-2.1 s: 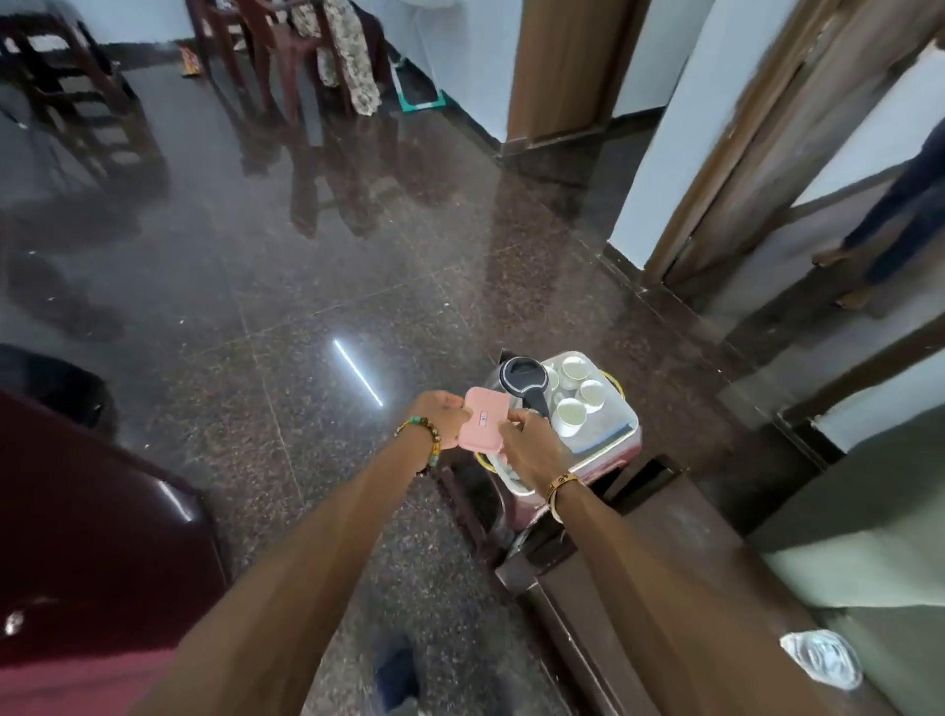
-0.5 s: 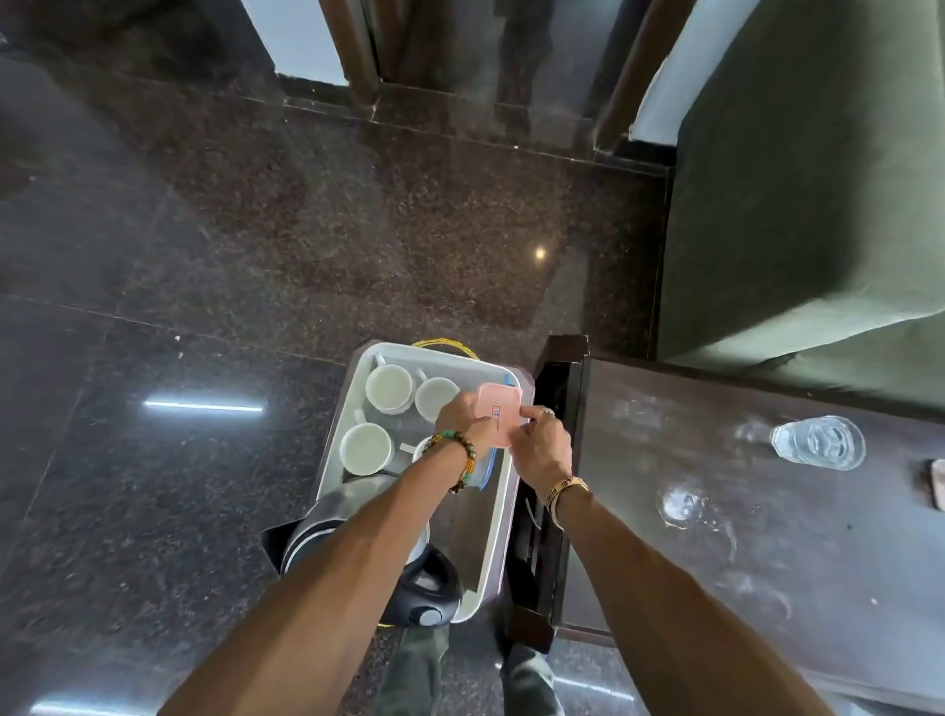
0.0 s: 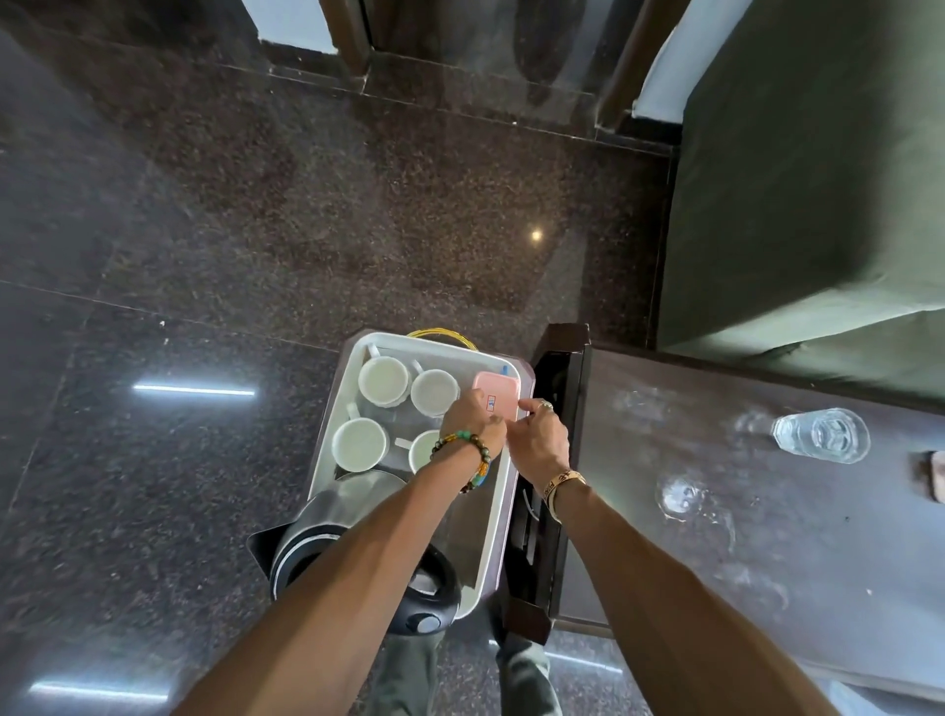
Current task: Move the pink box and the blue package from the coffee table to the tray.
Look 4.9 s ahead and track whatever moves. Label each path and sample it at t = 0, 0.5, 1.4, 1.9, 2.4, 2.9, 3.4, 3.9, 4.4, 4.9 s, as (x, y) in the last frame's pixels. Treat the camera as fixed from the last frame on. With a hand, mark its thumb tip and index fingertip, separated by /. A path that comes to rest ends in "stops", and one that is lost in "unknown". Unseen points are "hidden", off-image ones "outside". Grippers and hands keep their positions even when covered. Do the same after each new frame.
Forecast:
left hand: (494, 412)/(481, 394) (523, 400)/(524, 392) outside outside outside outside outside outside outside outside
right hand: (512, 424)/(519, 404) (570, 427)/(568, 431) outside outside outside outside outside outside outside outside

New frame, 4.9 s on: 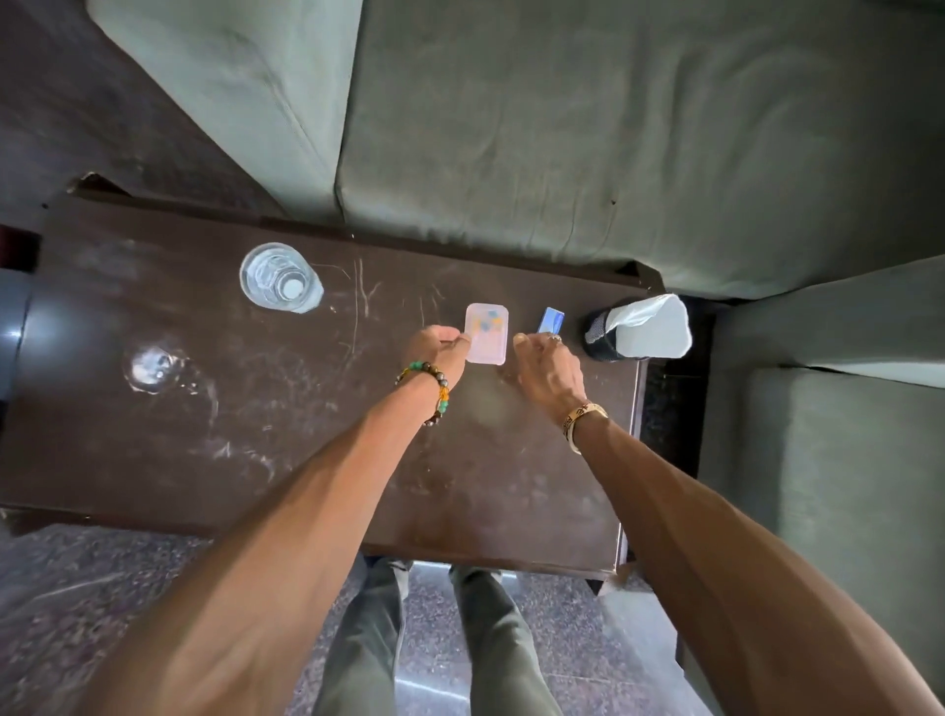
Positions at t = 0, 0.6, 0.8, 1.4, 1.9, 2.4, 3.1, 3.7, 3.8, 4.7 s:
pink box with translucent base: (486, 334) (485, 337) (478, 323) (207, 195) outside outside outside outside outside outside
left hand: (467, 344)/(460, 343) (458, 309)/(470, 337) (437, 278)/(454, 318) (124, 151)/(115, 141) outside outside outside outside outside outside
right hand: (528, 346)/(521, 360) (500, 350)/(492, 346) (503, 333)/(497, 334) (144, 44)/(300, 104) outside outside outside outside outside outside

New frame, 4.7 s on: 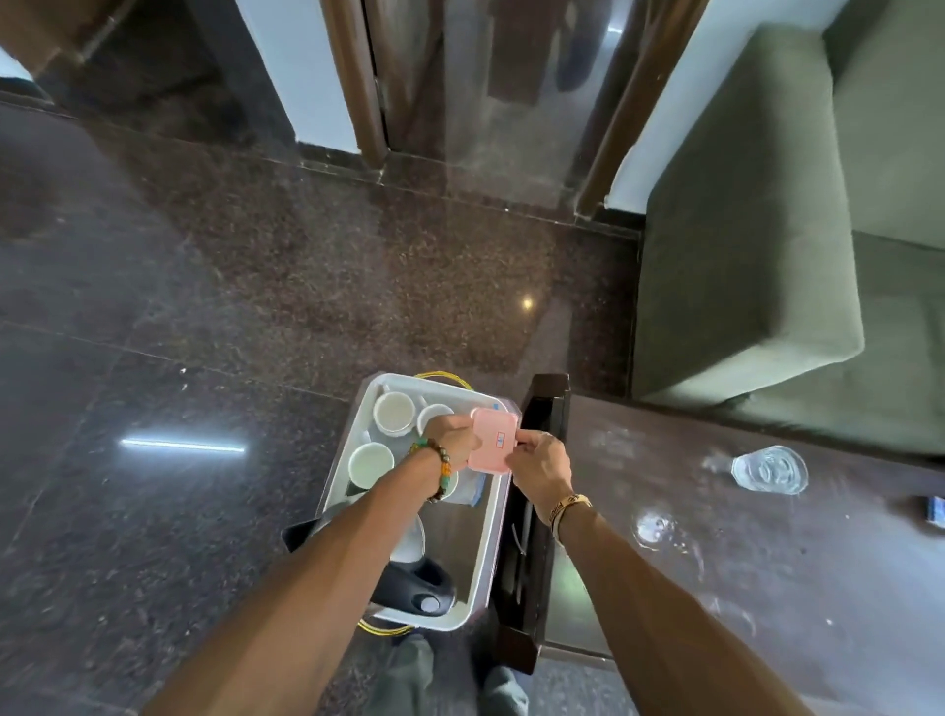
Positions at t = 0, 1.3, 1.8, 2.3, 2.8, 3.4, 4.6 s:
left hand: (476, 451)/(480, 430) (489, 399)/(488, 396) (743, 340)/(708, 322) outside outside unknown
right hand: (515, 461)/(504, 442) (537, 435)/(556, 417) (810, 439)/(833, 436) outside unknown

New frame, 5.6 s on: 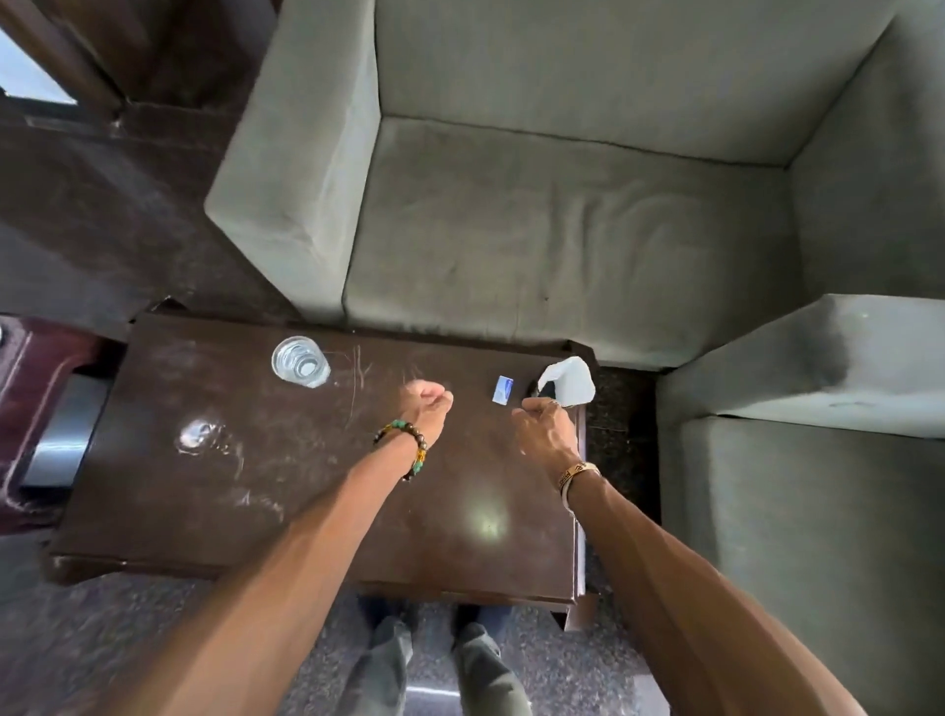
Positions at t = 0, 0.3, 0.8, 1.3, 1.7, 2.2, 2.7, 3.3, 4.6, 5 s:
small blue package: (502, 390) (502, 390) (503, 389) (481, 391) (414, 369) (38, 422) outside outside outside outside
left hand: (445, 398)/(437, 394) (461, 400)/(459, 399) (486, 384)/(491, 381) (473, 377)/(476, 382) (396, 353)/(403, 359) outside outside outside outside outside
right hand: (517, 420)/(516, 423) (508, 422)/(512, 423) (501, 401)/(497, 399) (487, 400)/(474, 390) (423, 378)/(410, 362) (45, 441)/(23, 418) outside outside outside outside

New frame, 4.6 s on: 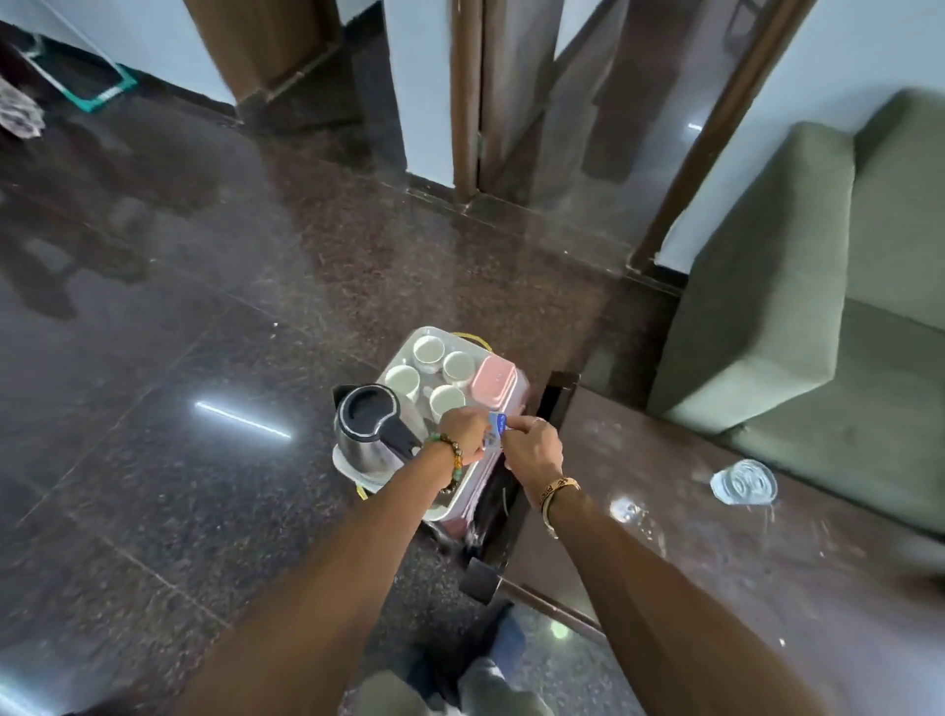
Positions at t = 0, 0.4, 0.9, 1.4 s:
small blue package: (496, 427) (497, 416) (481, 418) (475, 413)
right hand: (507, 438)/(489, 429) (502, 426)/(490, 420) (483, 431)/(475, 423) (482, 430)/(473, 420)

